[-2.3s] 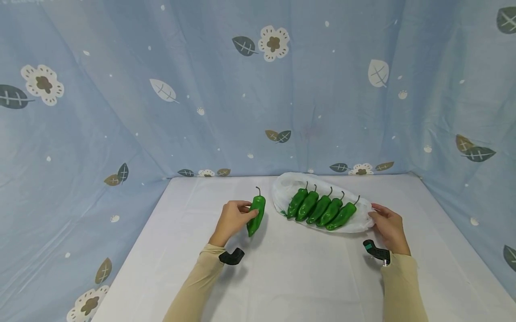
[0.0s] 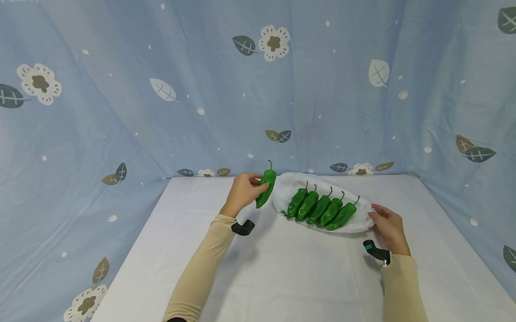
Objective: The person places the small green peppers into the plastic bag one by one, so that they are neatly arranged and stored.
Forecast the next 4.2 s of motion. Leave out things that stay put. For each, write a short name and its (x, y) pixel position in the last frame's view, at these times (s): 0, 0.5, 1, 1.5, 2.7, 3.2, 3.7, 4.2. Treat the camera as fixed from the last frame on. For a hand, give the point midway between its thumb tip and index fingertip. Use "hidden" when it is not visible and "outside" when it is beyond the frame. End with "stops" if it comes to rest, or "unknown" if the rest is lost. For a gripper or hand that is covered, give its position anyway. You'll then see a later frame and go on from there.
small green pepper: (266, 188) (270, 186) (275, 186) (277, 186) (284, 189) stops
left hand: (265, 182) (270, 181) (274, 180) (276, 181) (284, 185) stops

